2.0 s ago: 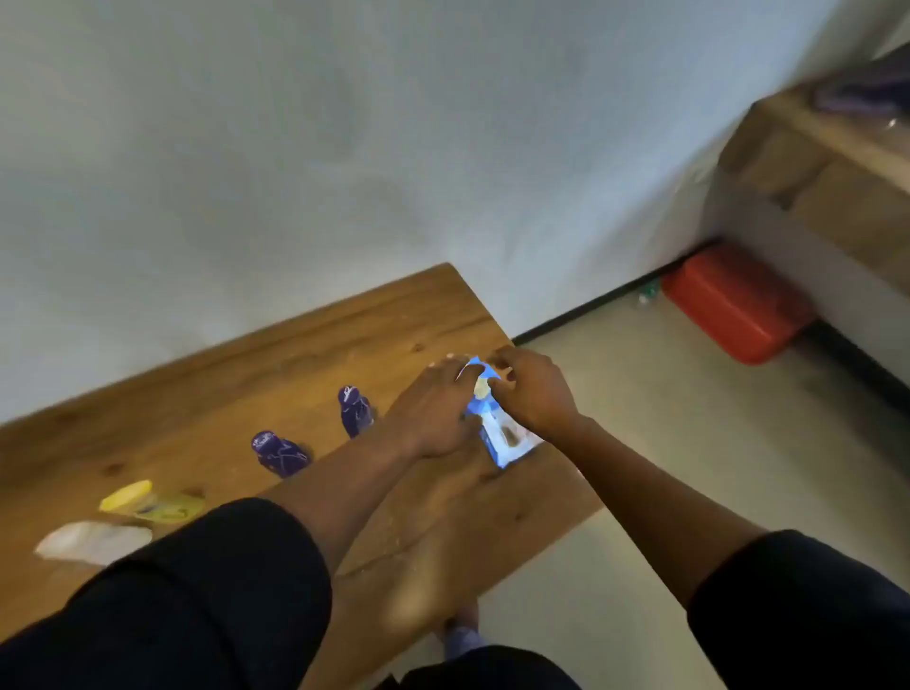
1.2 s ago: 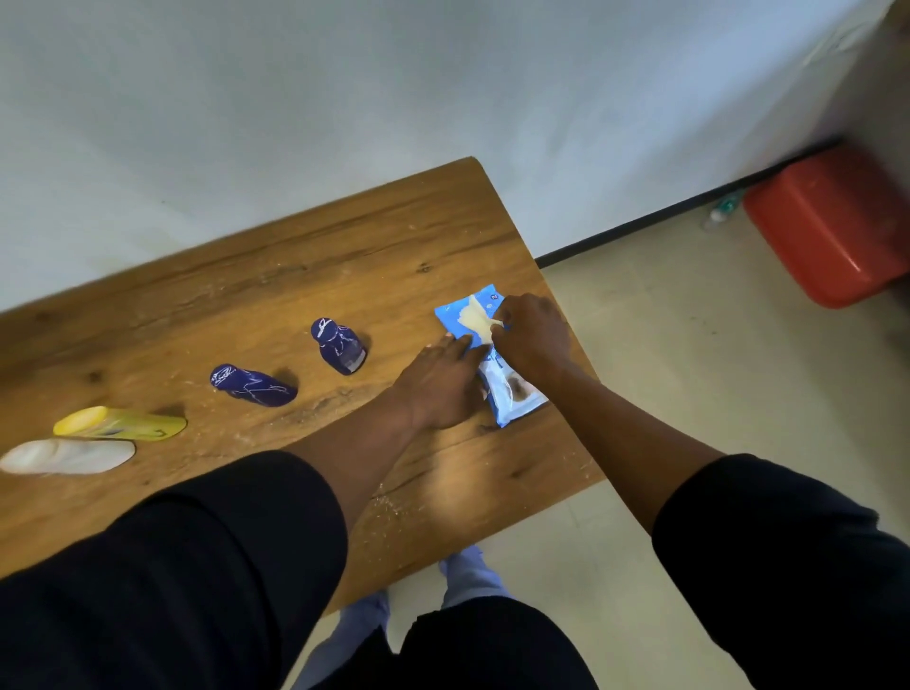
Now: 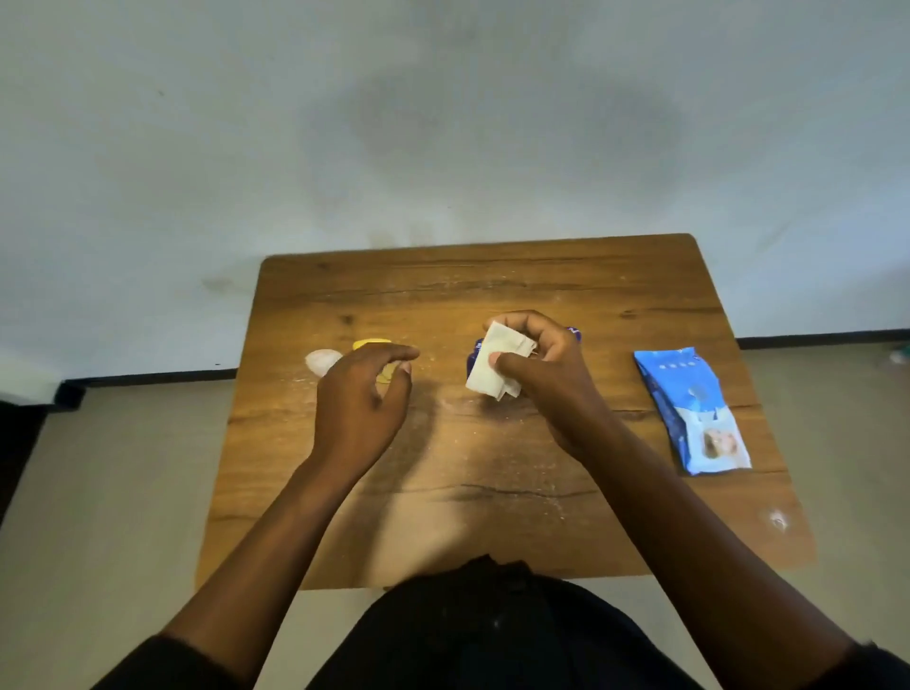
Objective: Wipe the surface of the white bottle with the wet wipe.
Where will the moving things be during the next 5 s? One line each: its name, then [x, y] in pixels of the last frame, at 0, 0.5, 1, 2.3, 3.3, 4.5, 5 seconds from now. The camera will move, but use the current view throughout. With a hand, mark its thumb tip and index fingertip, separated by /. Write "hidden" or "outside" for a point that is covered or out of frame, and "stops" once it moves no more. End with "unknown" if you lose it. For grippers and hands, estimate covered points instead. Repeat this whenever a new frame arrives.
white wet wipe: [498, 360] [405, 373] [392, 374] [443, 388] [483, 388] [446, 406] [459, 379]
white bottle: [324, 363] [346, 369] [345, 371] [394, 387] [424, 375] [422, 416] [424, 413]
left hand: [398, 365]/[415, 351] [346, 388]/[332, 345] [332, 386]/[336, 365] [421, 399]/[406, 350] [435, 391]/[423, 346] [344, 354]/[445, 353] [350, 363]/[442, 361]
right hand: [494, 359]/[492, 330] [403, 374]/[409, 353] [391, 375]/[395, 356] [425, 406]/[428, 361] [458, 387]/[455, 359] [433, 399]/[426, 380] [452, 374]/[444, 351]

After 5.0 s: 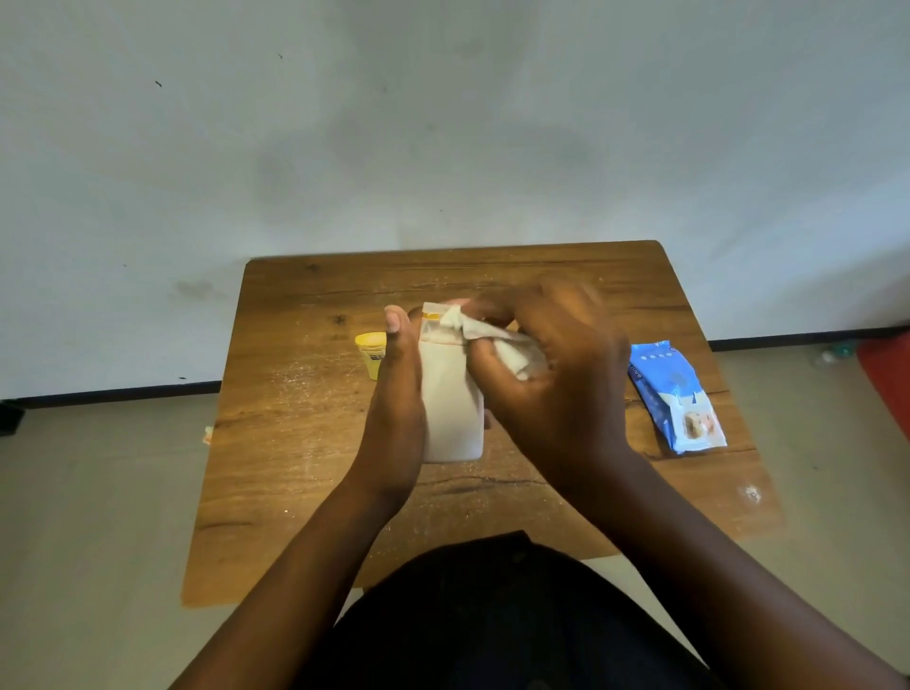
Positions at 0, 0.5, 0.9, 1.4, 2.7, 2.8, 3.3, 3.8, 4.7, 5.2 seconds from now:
white wet wipe: [498, 340] [505, 335] [482, 366] [497, 318] [506, 348] [484, 383] [469, 402] [459, 394] [471, 375] [473, 346]
white bottle: [451, 384] [447, 382] [441, 377] [449, 366] [453, 371] [443, 367] [437, 369] [451, 357] [437, 338] [448, 346]
left hand: [400, 322]/[477, 327] [390, 325]/[464, 314] [389, 312]/[458, 289] [422, 311]/[470, 284] [453, 368]/[441, 295] [444, 373]/[429, 293] [376, 318]/[432, 277] [393, 311]/[446, 267] [476, 355]/[421, 266] [477, 350]/[445, 264]
right hand: [490, 336]/[484, 314] [495, 330]/[492, 313] [465, 358]/[464, 345] [487, 315]/[483, 297] [505, 344]/[492, 315] [483, 380]/[473, 350] [465, 395]/[455, 373] [464, 392]/[448, 365] [478, 364]/[461, 344] [482, 335]/[462, 313]

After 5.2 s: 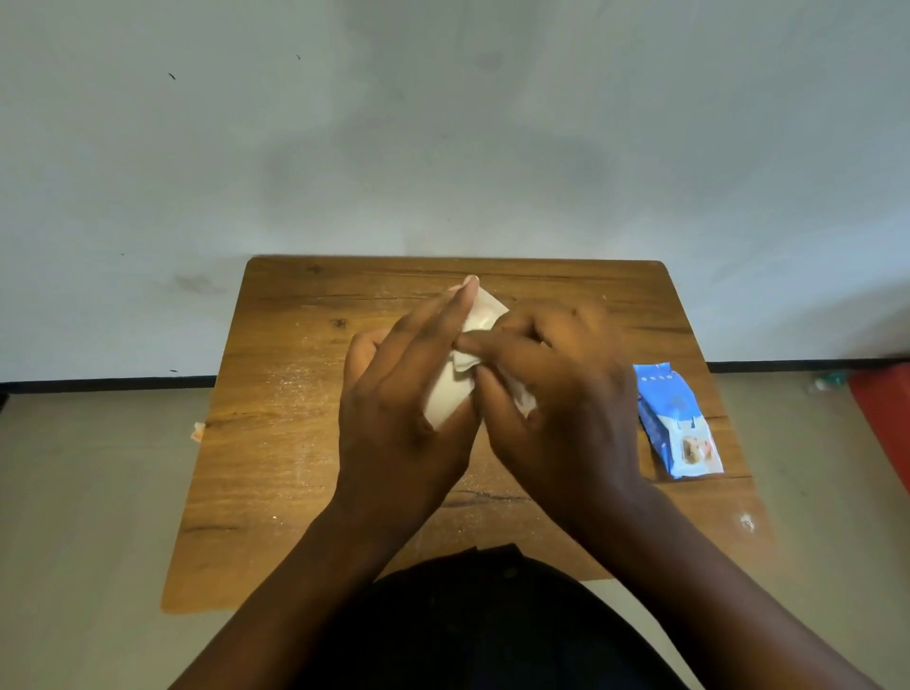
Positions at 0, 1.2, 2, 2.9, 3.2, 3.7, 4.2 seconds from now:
white wet wipe: [483, 367] [475, 384] [561, 311] [481, 319] [430, 426] [406, 446] [397, 417]
white bottle: [458, 366] [446, 369] [456, 366] [442, 371] [414, 363] [406, 366] [386, 365]
left hand: [487, 371]/[460, 282] [470, 382]/[462, 314] [478, 388]/[457, 304] [401, 330]/[426, 295] [378, 331]/[422, 302] [365, 336]/[415, 319] [349, 322]/[407, 323]
right hand: [494, 356]/[474, 333] [472, 374]/[471, 361] [558, 306]/[570, 302] [511, 329]/[501, 305] [445, 434]/[428, 415] [425, 440]/[416, 423] [432, 426]/[412, 405]

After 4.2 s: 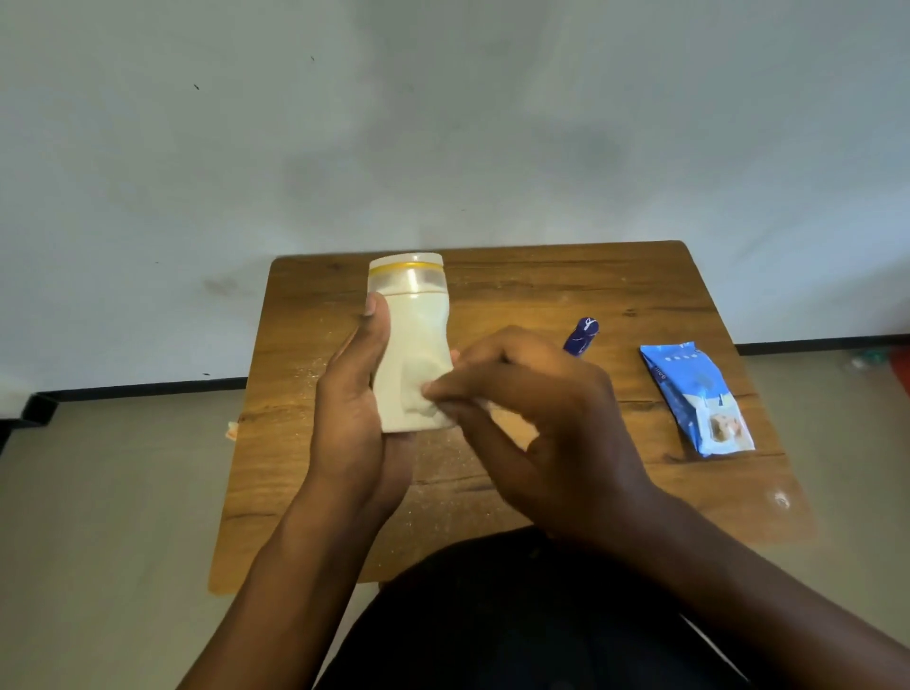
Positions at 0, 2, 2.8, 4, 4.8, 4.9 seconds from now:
white wet wipe: [424, 387] [483, 266] [446, 356] [432, 376] [445, 365] [468, 311]
white bottle: [411, 341] [496, 363] [436, 344] [426, 336] [444, 327] [433, 337]
left hand: [374, 300]/[428, 302] [439, 323]/[495, 313] [408, 301]/[476, 312] [399, 323]/[460, 319] [413, 325]/[479, 317] [409, 324]/[473, 316]
right hand: [458, 395]/[438, 376] [515, 295]/[500, 279] [474, 373]/[461, 356] [460, 387]/[445, 364] [465, 366]/[454, 342] [488, 335]/[481, 314]

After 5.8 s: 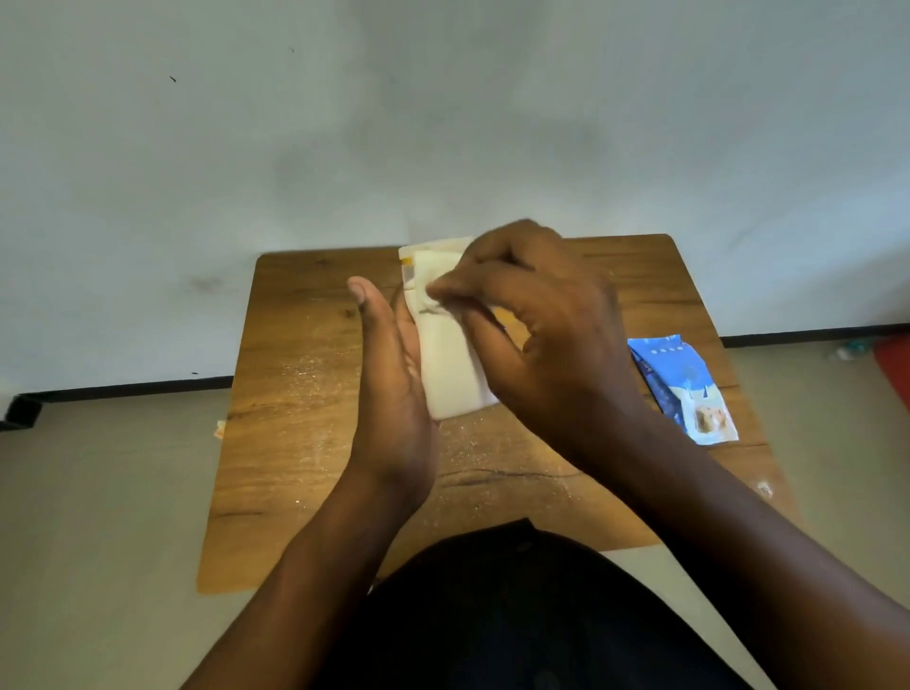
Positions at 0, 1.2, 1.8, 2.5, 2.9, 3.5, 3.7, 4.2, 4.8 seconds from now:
white wet wipe: [434, 280] [430, 359] [423, 358] [404, 362] [497, 202] [499, 278] [479, 324] [463, 397] [405, 410]
white bottle: [448, 334] [440, 345] [380, 322] [382, 326] [477, 357] [487, 352] [441, 332] [355, 370] [305, 377]
left hand: [361, 284]/[449, 261] [377, 298]/[466, 307] [325, 280]/[400, 278] [360, 278]/[435, 269] [484, 320]/[510, 313] [514, 378]/[486, 286] [476, 355]/[431, 278] [370, 382]/[346, 333] [313, 390]/[298, 354]
right hand: [462, 298]/[455, 284] [461, 365]/[441, 352] [431, 428]/[406, 409] [412, 416]/[394, 398] [526, 224]/[511, 201] [531, 284]/[495, 265] [508, 324]/[471, 308] [483, 378]/[458, 370] [403, 414]/[405, 381]

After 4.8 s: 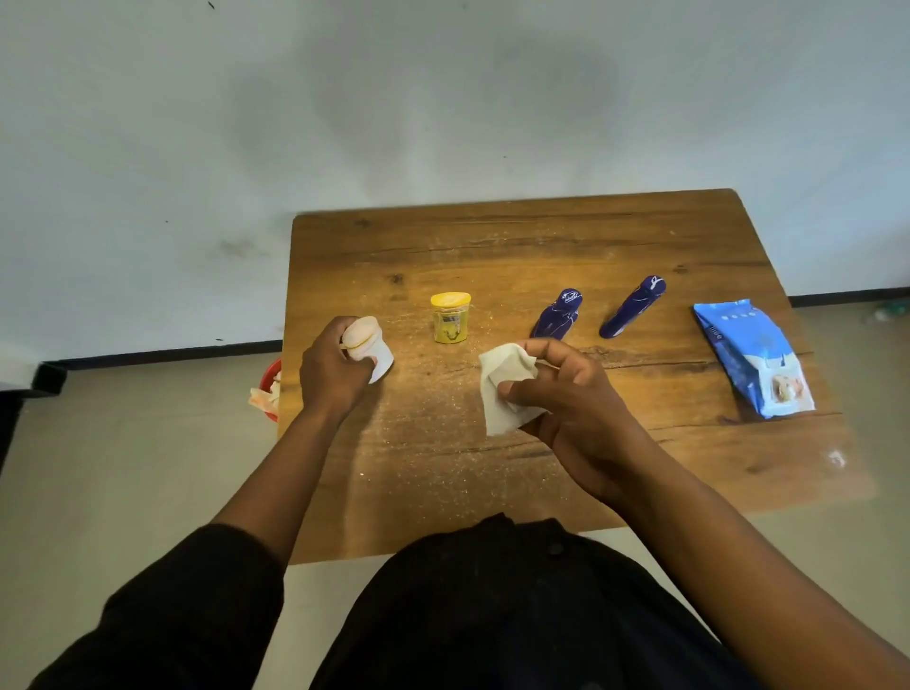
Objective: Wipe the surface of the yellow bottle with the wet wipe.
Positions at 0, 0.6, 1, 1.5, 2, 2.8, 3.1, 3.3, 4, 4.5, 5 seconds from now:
white wet wipe: [506, 387] [500, 389] [523, 396] [582, 372] [631, 382] [610, 307] [610, 290] [644, 270] [574, 331] [592, 347] [600, 353]
yellow bottle: [451, 317] [451, 317] [451, 317] [459, 315] [481, 307] [620, 282] [629, 317] [638, 323] [631, 289] [623, 285] [635, 283]
left hand: [376, 362]/[358, 324] [379, 355]/[361, 317] [391, 349]/[353, 296] [453, 332]/[446, 285] [480, 311]/[466, 306] [589, 315]/[575, 280] [567, 313]/[596, 297] [576, 318]/[610, 296] [544, 305]/[590, 300] [530, 300]/[593, 303] [540, 301]/[598, 308]
right hand: [506, 392]/[502, 355] [503, 398]/[510, 370] [534, 393]/[522, 377] [603, 378]/[597, 358] [637, 379]/[642, 359] [608, 334]/[599, 289] [630, 318]/[615, 294] [660, 292]/[649, 268] [606, 364]/[576, 343] [635, 362]/[603, 348] [636, 366]/[607, 353]

